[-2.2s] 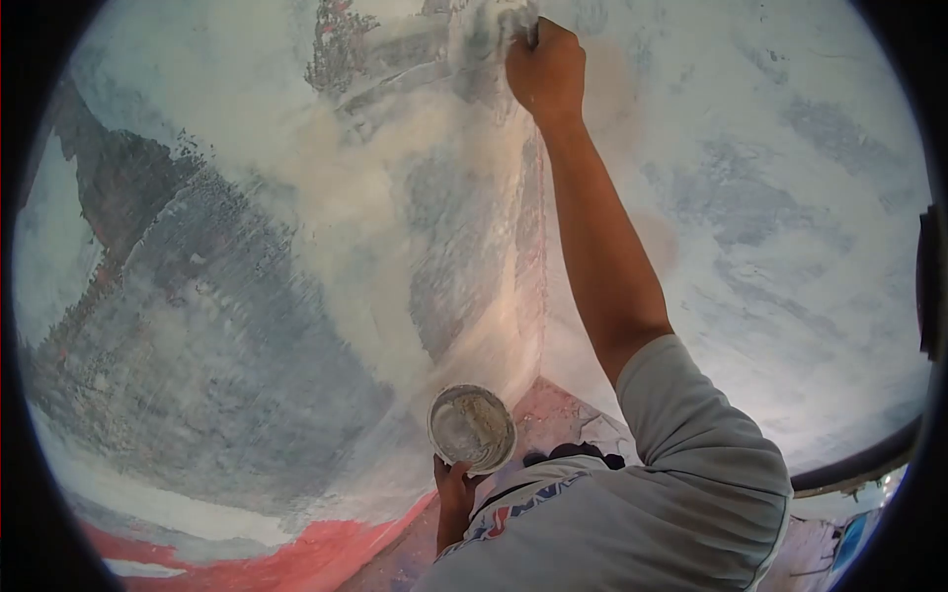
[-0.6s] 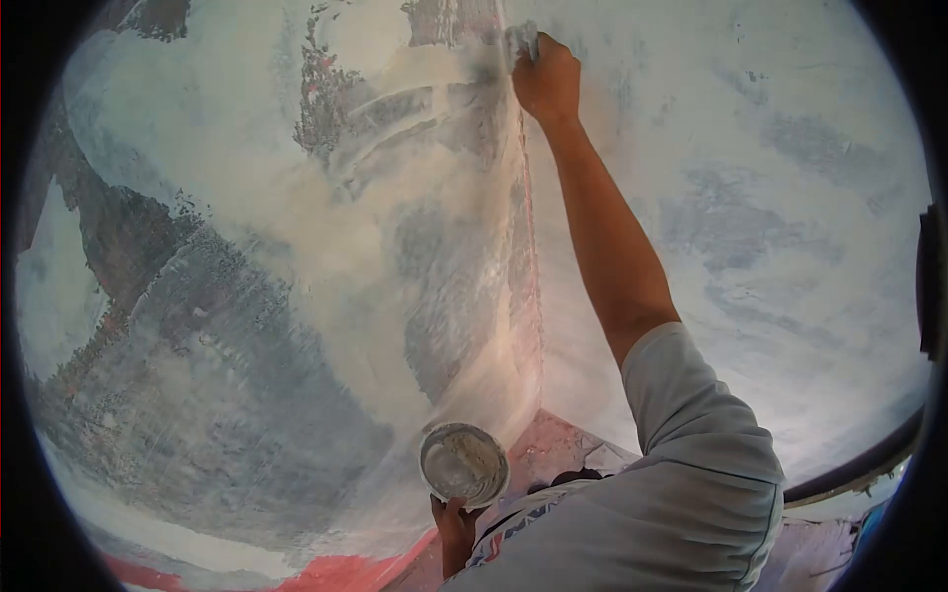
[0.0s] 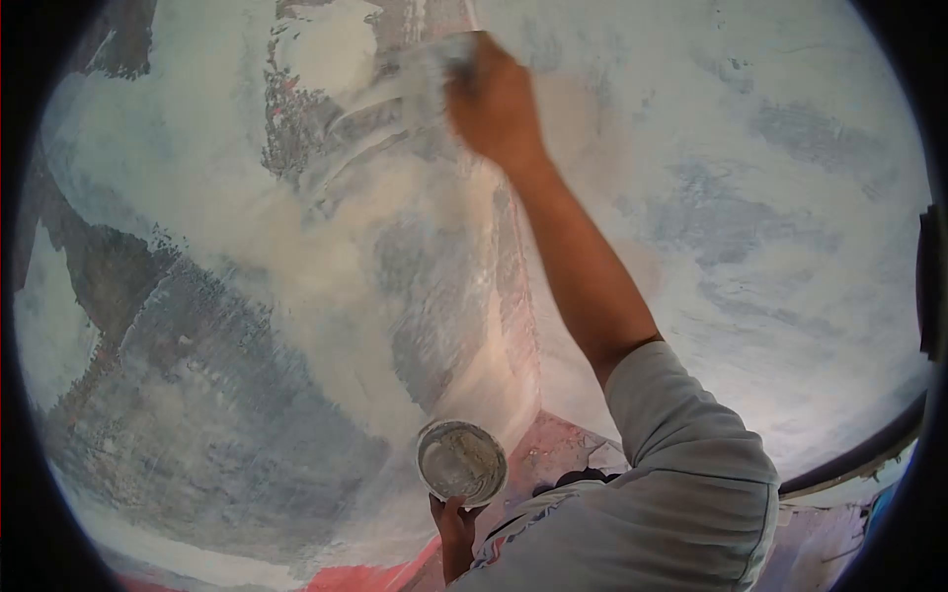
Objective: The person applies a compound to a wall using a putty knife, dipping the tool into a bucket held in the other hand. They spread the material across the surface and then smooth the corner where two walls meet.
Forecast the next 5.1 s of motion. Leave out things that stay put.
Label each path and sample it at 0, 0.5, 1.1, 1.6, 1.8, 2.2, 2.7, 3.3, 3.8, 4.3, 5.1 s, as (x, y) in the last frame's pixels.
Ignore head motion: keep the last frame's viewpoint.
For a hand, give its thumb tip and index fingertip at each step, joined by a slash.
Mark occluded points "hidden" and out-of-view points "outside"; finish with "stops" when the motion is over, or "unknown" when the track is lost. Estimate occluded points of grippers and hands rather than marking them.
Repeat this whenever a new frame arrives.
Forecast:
metal putty knife: (447, 64) (307, 131) (486, 12) (386, 42) (507, 29) (255, 74) (476, 2) (508, 7) (252, 102) (455, 30) outside
right hand: (449, 80)/(456, 63) (344, 151)/(340, 126) (488, 25)/(494, 27) (395, 69)/(388, 53) (504, 40)/(507, 41) (316, 107)/(310, 82) (480, 14)/(486, 12) (507, 21)/(511, 21) (292, 118)/(271, 98) (469, 49)/(469, 38) outside

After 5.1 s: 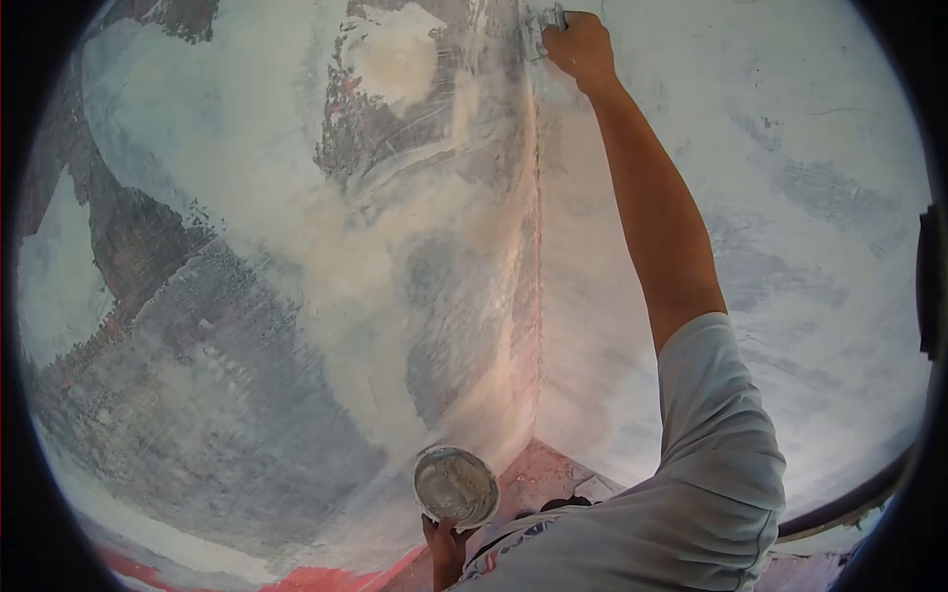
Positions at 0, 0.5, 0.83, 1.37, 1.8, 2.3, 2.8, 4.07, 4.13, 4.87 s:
small round bucket of compound: (456, 487) (454, 488) (459, 487) (455, 491) (459, 488) (457, 490) (458, 490) (462, 490) (461, 491) (439, 511)
metal putty knife: (547, 28) (503, 20) (458, 15) (443, 4) (453, 5) (399, 28) (457, 3) (528, 49) (489, 44) (522, 50)
left hand: (453, 521)/(436, 499) (451, 522)/(436, 499) (452, 520)/(436, 496) (453, 523)/(438, 501) (453, 522)/(438, 498) (453, 524)/(439, 502) (457, 525)/(440, 503) (457, 523)/(441, 500) (454, 524)/(439, 502) (433, 543)/(420, 519)
right hand: (552, 33)/(557, 41) (324, 60)/(320, 47) (465, 19)/(473, 6) (449, 22)/(460, 18) (446, 13)/(450, 15) (411, 34)/(421, 30) (448, 21)/(450, 3) (527, 62)/(529, 60) (487, 63)/(490, 47) (519, 57)/(522, 58)

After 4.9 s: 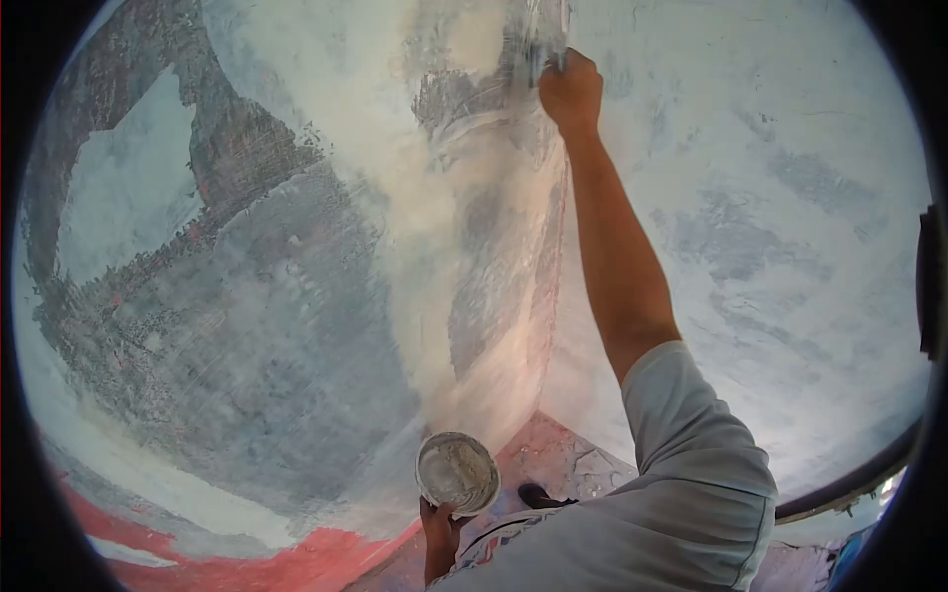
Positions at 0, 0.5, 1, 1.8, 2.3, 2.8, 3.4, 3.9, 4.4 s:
metal putty knife: (555, 58) (500, 89) (515, 70) (324, 171) (473, 62) (549, 80) (579, 111) (478, 132) (577, 93)
right hand: (553, 63)/(554, 64) (514, 96)/(509, 88) (511, 88)/(513, 79) (372, 173)/(361, 124) (480, 85)/(485, 57) (546, 93)/(551, 102) (583, 120)/(582, 127) (479, 163)/(477, 125) (578, 100)/(579, 106)

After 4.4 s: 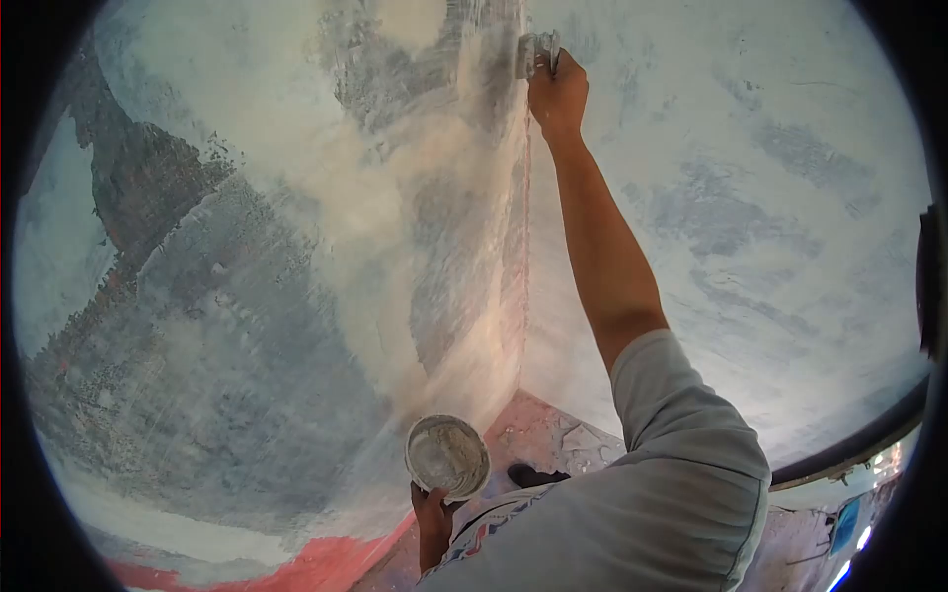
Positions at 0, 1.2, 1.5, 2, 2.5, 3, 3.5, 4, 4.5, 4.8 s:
small round bucket of compound: (447, 459) (446, 461) (447, 459) (446, 458) (446, 456) (454, 444) (471, 425) stops
metal putty knife: (539, 53) (391, 220) outside (423, 4) (433, 85) (450, 164) (465, 172) (463, 58) (508, 24) (491, 147)
left hand: (444, 494)/(429, 469) (443, 494)/(428, 472) (445, 490)/(430, 469) (444, 492)/(427, 471) (441, 489)/(427, 466) (452, 476)/(437, 455) (470, 457)/(455, 440) (473, 449)/(458, 433) (479, 445)/(462, 429) (474, 452)/(459, 437)
right hand: (540, 61)/(542, 68) (436, 212)/(390, 198) outside (475, 21)/outside (493, 106)/(439, 77) (478, 162)/(446, 155) (483, 171)/(457, 166) (486, 74)/(465, 53) (517, 46)/(500, 24) (514, 152)/(496, 137)

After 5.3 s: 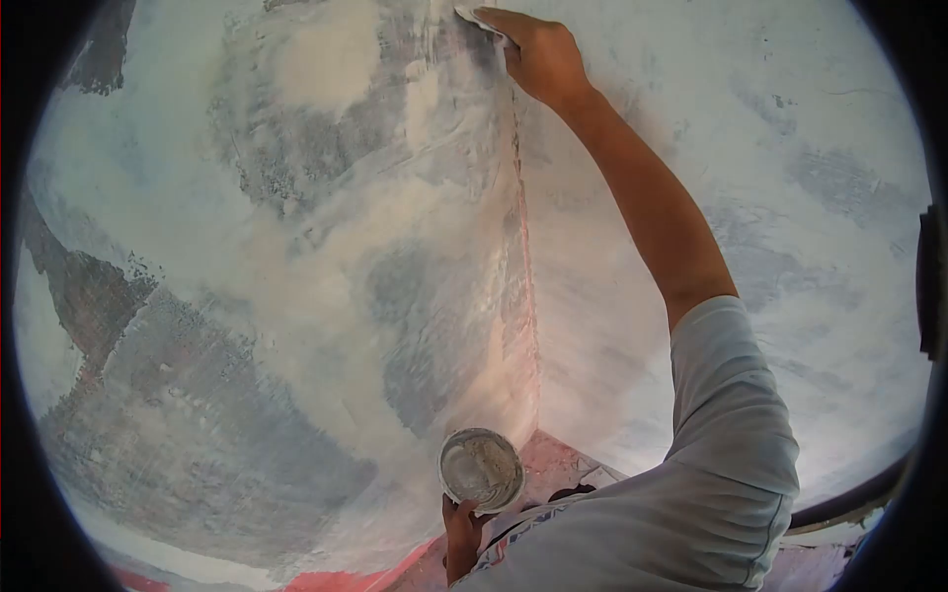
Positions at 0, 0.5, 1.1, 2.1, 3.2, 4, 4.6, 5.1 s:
metal putty knife: (480, 24) (544, 74) (544, 173) outside (537, 135) (487, 22) (496, 129) (459, 147)
right hand: (508, 40)/(481, 13) (572, 91)/(545, 63) (577, 188)/(539, 165) (542, 16)/outside (573, 155)/(532, 124) (523, 42)/(484, 11) (528, 145)/(486, 119) (490, 151)/(449, 139)

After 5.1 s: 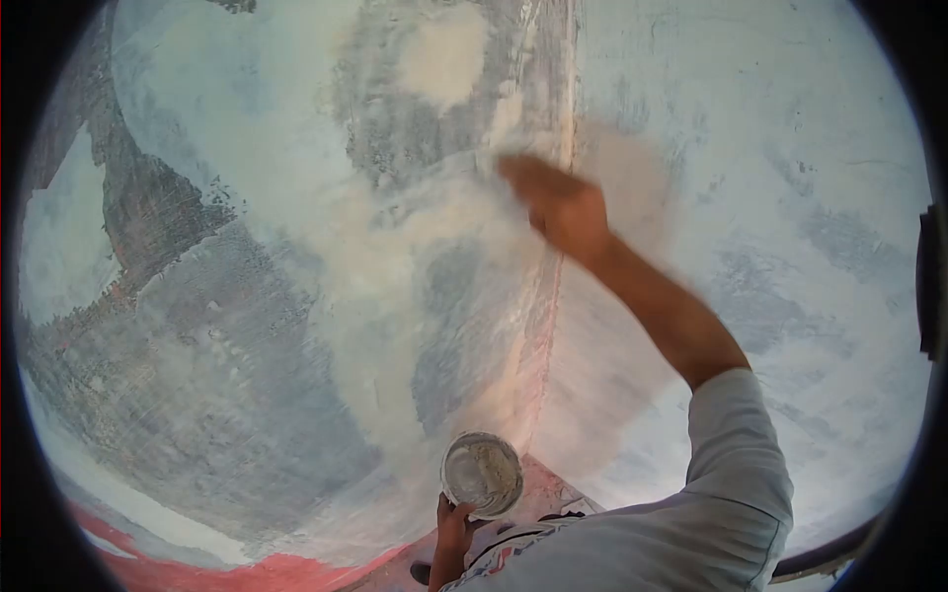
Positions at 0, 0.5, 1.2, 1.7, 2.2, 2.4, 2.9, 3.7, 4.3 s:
metal putty knife: (507, 178) outside (578, 26) (546, 11) (568, 6) (578, 28) (398, 24) (444, 44) (522, 118)
right hand: (532, 185)/(500, 170) (526, 13)/outside (585, 29)/(585, 41) (550, 25)/(555, 32) (566, 7)/(569, 17) (583, 32)/(582, 42) (420, 48)/(426, 42) (474, 91)/(452, 59) (546, 132)/(514, 99)

